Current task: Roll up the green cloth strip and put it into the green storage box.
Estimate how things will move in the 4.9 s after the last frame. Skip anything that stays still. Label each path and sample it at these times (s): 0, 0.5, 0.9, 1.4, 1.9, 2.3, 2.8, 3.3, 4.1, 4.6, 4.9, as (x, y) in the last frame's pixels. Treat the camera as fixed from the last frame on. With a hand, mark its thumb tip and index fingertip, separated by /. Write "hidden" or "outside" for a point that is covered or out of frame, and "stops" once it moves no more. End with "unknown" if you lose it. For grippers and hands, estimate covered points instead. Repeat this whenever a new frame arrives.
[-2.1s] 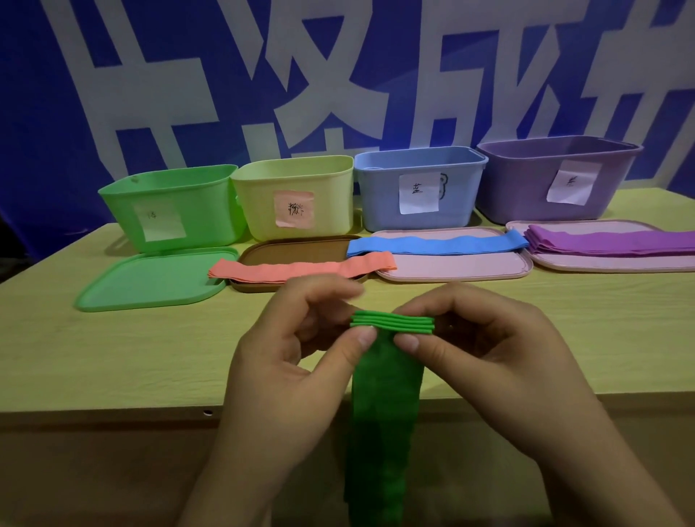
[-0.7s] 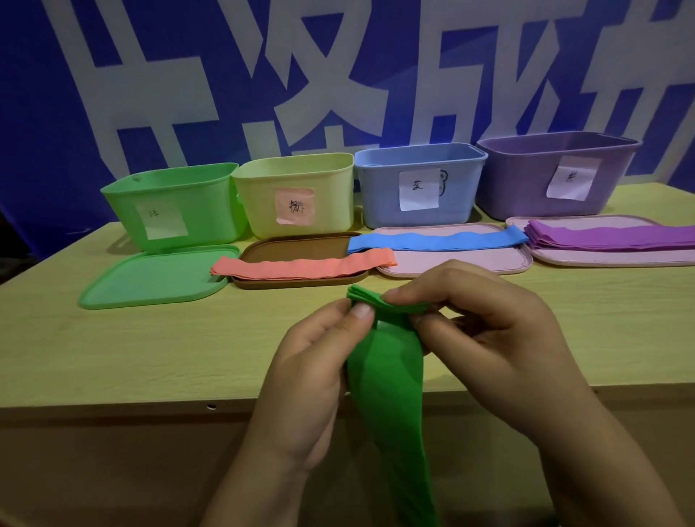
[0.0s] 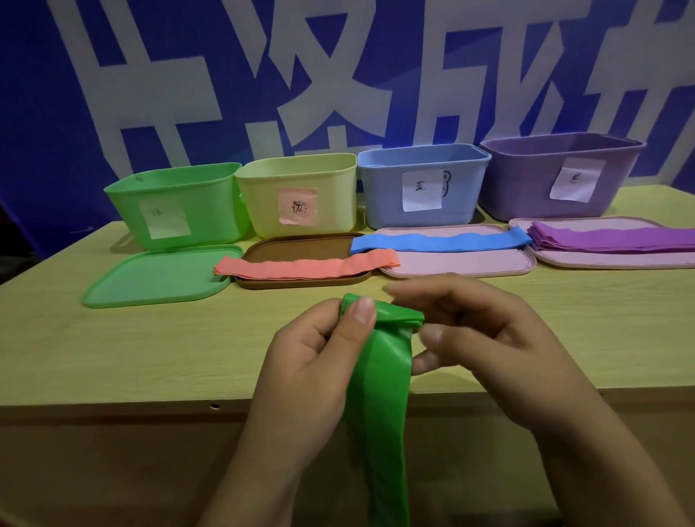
green cloth strip: (380, 400) (388, 402) (396, 394) (393, 388) (383, 394) (393, 396) (402, 392) (414, 392) (395, 390) (418, 386) (421, 371)
left hand: (388, 305)/(395, 320) (378, 310)/(402, 320) (405, 326)/(418, 324) (395, 308)/(394, 332) (375, 318)/(379, 336) (397, 299)/(409, 316) (399, 316)/(419, 312) (421, 323)/(445, 325) (397, 306)/(428, 318) (415, 338)/(426, 305) (417, 323)/(435, 300)
right hand: (418, 336)/(385, 292) (385, 319)/(372, 297) (405, 302)/(393, 288) (407, 302)/(400, 293) (389, 311)/(384, 307) (400, 319)/(379, 301) (407, 307)/(383, 280) (419, 297)/(402, 270) (404, 316)/(381, 291) (411, 304)/(381, 267) (406, 297)/(386, 255)

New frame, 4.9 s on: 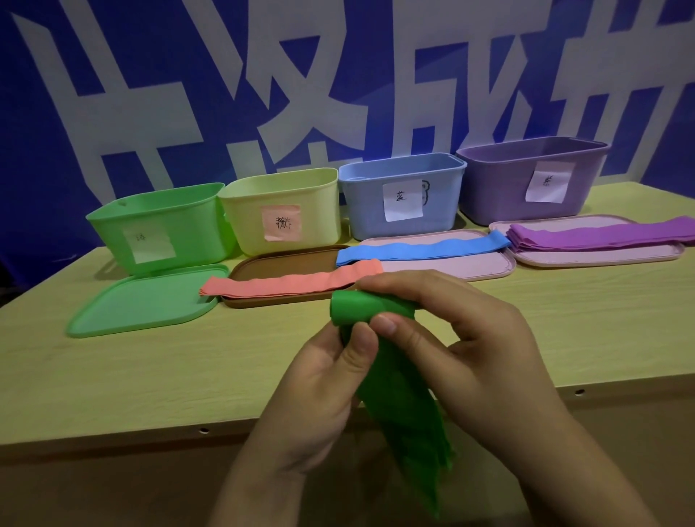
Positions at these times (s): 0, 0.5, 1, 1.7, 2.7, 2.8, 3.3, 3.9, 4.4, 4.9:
green cloth strip: (394, 382) (380, 391) (375, 400) (381, 396) (376, 373) (373, 373) (375, 377) (388, 373) (371, 382) (361, 386)
left hand: (384, 338)/(407, 312) (387, 345)/(411, 329) (374, 311)/(402, 325) (403, 350)/(403, 314) (385, 335)/(392, 322) (377, 321)/(387, 324) (381, 328)/(393, 315) (406, 353)/(407, 332) (377, 346)/(394, 328) (376, 336)/(383, 320)
right hand: (378, 311)/(356, 271) (400, 313)/(378, 268) (376, 337)/(357, 304) (388, 327)/(360, 300) (384, 327)/(367, 290) (379, 329)/(362, 296) (391, 315)/(360, 301) (411, 309)/(382, 286) (389, 308)/(369, 271) (371, 334)/(356, 290)

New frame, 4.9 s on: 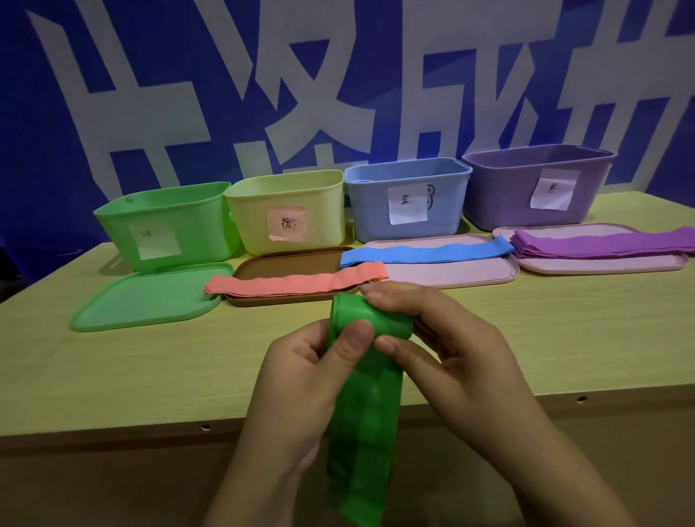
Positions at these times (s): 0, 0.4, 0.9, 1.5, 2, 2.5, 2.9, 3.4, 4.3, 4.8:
green cloth strip: (367, 386) (378, 377) (389, 375) (391, 365) (377, 364) (387, 364) (399, 348) (385, 357) (393, 356) (393, 334)
left hand: (385, 336)/(390, 321) (391, 343)/(398, 317) (401, 363)/(401, 334) (405, 357)/(416, 336) (386, 352)/(398, 327) (397, 386)/(401, 334) (398, 354)/(416, 331) (386, 333)/(406, 329) (402, 365)/(414, 322) (389, 360)/(416, 338)
right hand: (377, 335)/(363, 291) (382, 324)/(362, 294) (405, 314)/(377, 291) (394, 313)/(380, 276) (382, 339)/(365, 291) (397, 334)/(367, 302) (403, 321)/(392, 275) (382, 334)/(374, 281) (410, 337)/(377, 298) (415, 327)/(394, 280)

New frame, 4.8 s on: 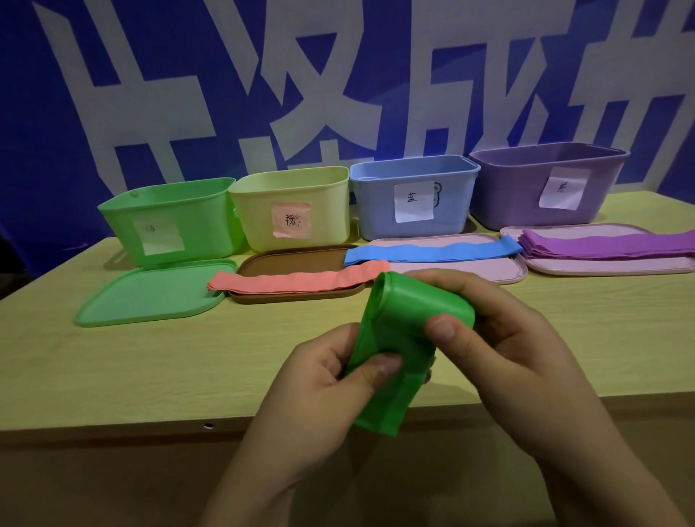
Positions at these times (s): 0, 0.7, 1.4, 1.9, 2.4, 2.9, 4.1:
green cloth strip: (402, 337) (388, 346) (390, 349) (398, 326) (399, 320) (384, 333) (384, 332)
left hand: (397, 362)/(424, 341) (386, 334)/(413, 325) (405, 361)/(413, 319) (406, 354)/(402, 318) (397, 341)/(411, 325) (387, 343)/(397, 325) (388, 328)/(394, 328)
right hand: (426, 331)/(403, 281) (389, 339)/(386, 274) (410, 339)/(376, 296) (429, 328)/(394, 290) (419, 320)/(398, 279) (379, 348)/(373, 292) (392, 349)/(376, 305)

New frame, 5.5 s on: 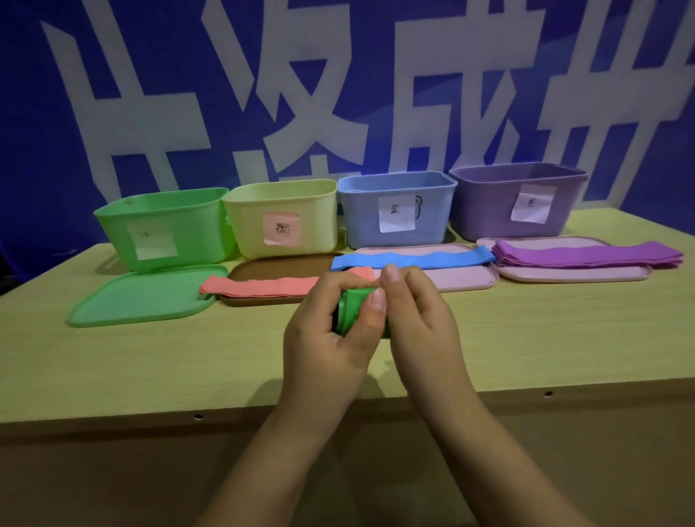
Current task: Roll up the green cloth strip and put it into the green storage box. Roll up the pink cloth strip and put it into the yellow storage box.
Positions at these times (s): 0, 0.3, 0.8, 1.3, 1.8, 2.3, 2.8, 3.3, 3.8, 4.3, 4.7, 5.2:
green cloth strip: (358, 312) (355, 292) (312, 162) (197, 141) (204, 226) (207, 233) (199, 173) hidden hidden hidden hidden hidden
pink cloth strip: (288, 287) (288, 287) (288, 287) (288, 287) (288, 287) (288, 287) (288, 287) (278, 271) (287, 238) (326, 194) (354, 243) (334, 326)
left hand: (383, 288)/(383, 291) (369, 273)/(368, 274) (321, 148)/(316, 149) (201, 149)/(195, 129) (210, 228)/(211, 222) (210, 234)/(218, 225) (197, 191)/(198, 188) (215, 288)/(207, 285) (264, 221)/(266, 200) (294, 73)/(302, 52) (335, 138)/(338, 113) (327, 276)/(335, 250)
right hand: (378, 265)/(374, 303) (367, 268)/(365, 287) (319, 158)/(323, 158) (230, 130)/(228, 138) (233, 179)/(235, 172) (234, 175)/(235, 169) (249, 162)/(245, 152) (285, 275)/(277, 266) (276, 214)/(271, 199) (331, 76)/(322, 71) (358, 135)/(357, 72) (344, 262)/(331, 245)

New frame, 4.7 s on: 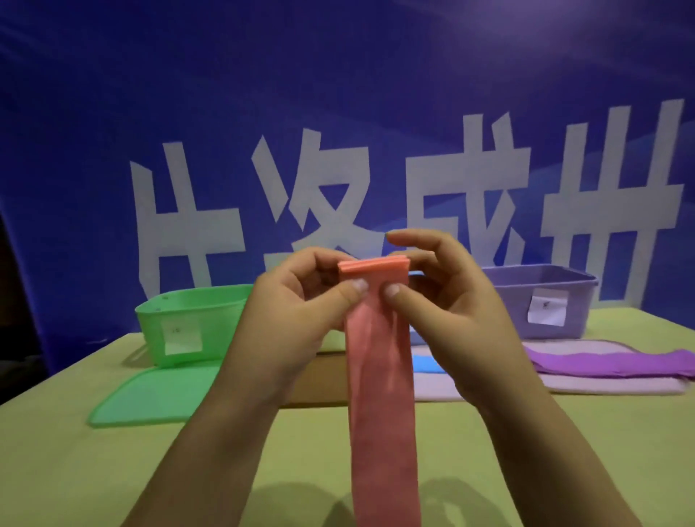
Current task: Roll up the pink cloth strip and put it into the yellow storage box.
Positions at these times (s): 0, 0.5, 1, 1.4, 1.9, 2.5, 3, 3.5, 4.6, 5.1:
pink cloth strip: (381, 391) (365, 472) (344, 466) (356, 468) (355, 484) (348, 490) (351, 492) (349, 487) (347, 480) (345, 482)
left hand: (362, 283)/(365, 267) (354, 408)/(362, 384) (336, 419)/(347, 399) (339, 417)/(348, 408) (329, 432)/(345, 426) (345, 422)/(347, 423) (338, 431)/(348, 417) (334, 433)/(345, 416) (333, 414)/(347, 395) (334, 415)/(350, 402)
right hand: (381, 282)/(381, 243) (370, 393)/(358, 378) (350, 402)/(345, 388) (357, 408)/(349, 401) (352, 417)/(343, 414) (356, 430)/(347, 426) (358, 427)/(349, 423) (353, 424)/(344, 407) stops

